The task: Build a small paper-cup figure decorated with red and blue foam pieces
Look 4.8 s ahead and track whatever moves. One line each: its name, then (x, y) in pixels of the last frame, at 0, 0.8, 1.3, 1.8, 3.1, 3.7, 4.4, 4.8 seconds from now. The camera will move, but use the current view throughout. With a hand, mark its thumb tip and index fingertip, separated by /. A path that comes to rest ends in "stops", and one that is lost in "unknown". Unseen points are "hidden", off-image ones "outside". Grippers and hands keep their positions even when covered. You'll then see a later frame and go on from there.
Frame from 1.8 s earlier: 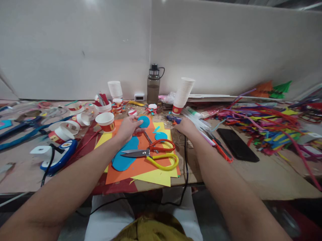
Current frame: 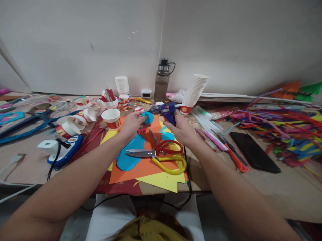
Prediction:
blue hot glue gun: (169, 112) (168, 113) (168, 113) (173, 111) (192, 123) stops
red and blue foam disc: (147, 118) (148, 118) (147, 118) (148, 118) (150, 120) (151, 122) (156, 129) (157, 128)
small blue foam strip: (164, 129) (164, 129) (164, 129) (164, 129) (163, 128) (162, 118) stops
left hand: (150, 116)/(149, 114) (150, 116)/(149, 115) (149, 116)/(149, 114) (149, 118)/(150, 115) (151, 120)/(151, 117) (151, 122)/(154, 118) (155, 129)/(159, 127) (158, 129)/(159, 127)
right hand: (165, 121)/(164, 112) (165, 123)/(165, 113) (167, 123)/(166, 113) (168, 120)/(168, 114) (165, 129)/(166, 130) (164, 117)/(163, 116) (163, 121)/(159, 114) (163, 122)/(158, 114)

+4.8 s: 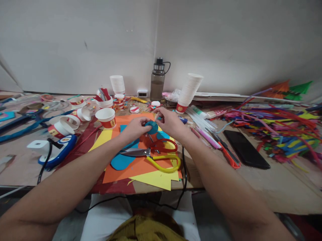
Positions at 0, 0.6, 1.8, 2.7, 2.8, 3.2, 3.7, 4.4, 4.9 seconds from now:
red and blue foam disc: (151, 127) (150, 128) (151, 126) (147, 123) (152, 113) (154, 115) (155, 113) (154, 113) (155, 116)
small red-topped paper cup piece: (138, 129) (138, 129) (138, 129) (138, 129) (138, 129) (137, 127) (140, 117) (146, 115) (149, 120)
small blue foam strip: (156, 118) (156, 119) (158, 118) (160, 105) (160, 103) (158, 105) (160, 104) (160, 101) (158, 105)
left hand: (152, 128)/(154, 126) (152, 125)/(151, 127) (153, 124)/(152, 120) (152, 119)/(152, 118) (146, 113)/(144, 116) (134, 123)/(131, 125) (136, 116)/(134, 118) (154, 121)/(152, 118) (152, 119)/(152, 116)
right hand: (158, 121)/(153, 113) (155, 121)/(153, 113) (155, 123)/(156, 115) (151, 119)/(153, 119) (155, 114)/(158, 115) (156, 114)/(161, 116) stops

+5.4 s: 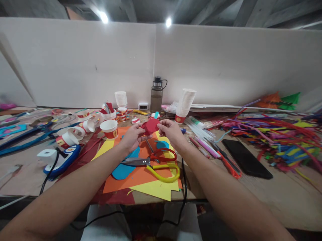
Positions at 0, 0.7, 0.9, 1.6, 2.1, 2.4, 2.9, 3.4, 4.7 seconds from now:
blue hot glue gun: (183, 131) (183, 131) (183, 131) (183, 131) (183, 131) (183, 131) (183, 131) (183, 131) (174, 129)
red and blue foam disc: (153, 125) (155, 124) (152, 126) (151, 127) (151, 128) (152, 129) (151, 130) (147, 130) (142, 125)
small blue foam strip: (156, 115) (159, 114) (155, 117) (154, 118) (154, 119) (155, 120) (154, 120) (147, 120) (135, 117)
left hand: (147, 129)/(147, 125) (146, 125)/(148, 122) (146, 124)/(149, 122) (147, 125)/(150, 121) (148, 126)/(151, 123) (148, 126)/(152, 124) (151, 127)/(154, 126) (149, 125)/(151, 126) (142, 122)/(139, 123)
right hand: (155, 123)/(159, 126) (159, 123)/(161, 124) (156, 125)/(159, 126) (156, 125)/(156, 125) (156, 127)/(158, 127) (157, 127)/(159, 126) (155, 127)/(155, 126) (156, 124)/(156, 125) (172, 135)/(175, 132)

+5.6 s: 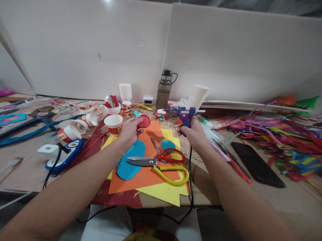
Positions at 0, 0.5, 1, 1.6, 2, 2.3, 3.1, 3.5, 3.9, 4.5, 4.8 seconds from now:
blue hot glue gun: (186, 116) (170, 125) (168, 126) (168, 127) (168, 127) (168, 127) (189, 120) (189, 136) stops
red and blue foam disc: (144, 121) (143, 121) (143, 121) (144, 121) (145, 120) (146, 120) (142, 120) (145, 122) (148, 122) (149, 123) (153, 125)
small blue foam strip: (137, 114) (136, 115) (136, 114) (137, 114) (139, 112) (141, 112) (134, 112) (138, 113) (141, 114) (140, 116) (143, 119)
small blue foam strip: (163, 141) (163, 141) (163, 141) (163, 141) (163, 141) (163, 141) (163, 141) (163, 141) (162, 140) (161, 129) (161, 130)
left hand: (144, 118)/(140, 119) (144, 118)/(140, 120) (145, 118)/(141, 120) (145, 118)/(141, 121) (145, 117)/(142, 120) (146, 118)/(143, 120) (142, 117)/(139, 119) (146, 119)/(143, 120) (148, 120)/(145, 121) (150, 121)/(144, 122) (154, 123)/(149, 125)
right hand: (180, 128)/(180, 119) (168, 133)/(166, 125) (166, 134)/(164, 125) (167, 136)/(164, 129) (167, 136)/(164, 127) (167, 136)/(164, 128) (183, 126)/(182, 128) (170, 136)/(172, 134) (164, 141)/(162, 140) (161, 128)/(166, 130) (161, 129)/(166, 132)

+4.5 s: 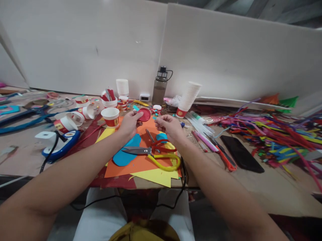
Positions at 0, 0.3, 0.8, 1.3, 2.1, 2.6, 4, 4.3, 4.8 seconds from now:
red and blue foam disc: (144, 114) (148, 117) (150, 118) (150, 119) (150, 120) (149, 121) (149, 122) (151, 126) (152, 123)
small blue foam strip: (136, 108) (139, 111) (141, 113) (140, 113) (141, 115) (139, 118) (140, 118) (143, 120) (145, 115)
small blue foam strip: (155, 118) (155, 120) (155, 121) (155, 121) (155, 123) (155, 124) (156, 126) (159, 132) (159, 130)
left hand: (145, 112)/(140, 114) (149, 114)/(144, 117) (151, 116)/(147, 117) (154, 118)/(149, 117) (154, 119)/(149, 117) (156, 123)/(150, 121) (154, 124)/(151, 121) (155, 129)/(153, 122) (157, 127)/(152, 123)
right hand: (155, 118)/(161, 121) (155, 120)/(160, 124) (154, 120)/(161, 125) (155, 120)/(160, 124) (156, 122)/(161, 127) (156, 122)/(160, 128) (156, 121)/(157, 125) (156, 122)/(158, 127) (156, 121)/(158, 124)

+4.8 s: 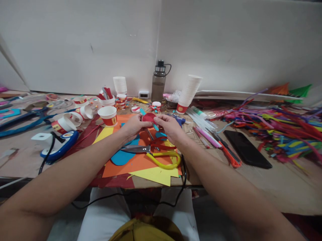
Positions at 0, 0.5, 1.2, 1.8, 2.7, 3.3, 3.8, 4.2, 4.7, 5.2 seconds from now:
blue hot glue gun: (180, 120) (180, 120) (180, 120) (180, 120) (180, 120) (180, 120) (180, 120) (171, 117) (175, 119) hidden
red and blue foam disc: (149, 120) (150, 118) (151, 115) (148, 116) (151, 123) (151, 120) (158, 126) (160, 129) stops
small red-topped paper cup piece: hidden hidden (147, 121) (143, 122) (147, 124) (144, 122) (136, 114) (141, 114) (146, 113) (145, 117)
small blue foam strip: (142, 112) (145, 108) (151, 103) (152, 106) (159, 114) (162, 114) (163, 118) (164, 124) stops
small blue foam strip: (156, 127) (156, 125) (153, 123) (146, 124) (148, 130) (147, 127) (155, 133) stops
left hand: (155, 124)/(150, 120) (155, 121)/(152, 119) (144, 106)/(155, 111) (142, 103)/(154, 112) (149, 109)/(157, 119) (148, 110)/(155, 115) (133, 100)/(141, 110) (136, 101)/(147, 108) (142, 104)/(149, 108) (142, 105)/(151, 111)
right hand: (153, 118)/(156, 121) (154, 116)/(157, 120) (153, 117)/(157, 119) (156, 114)/(160, 115) (154, 119)/(159, 119) (156, 119)/(159, 119) (159, 122)/(163, 120) (167, 119)/(170, 115) (173, 126)/(176, 123) unknown

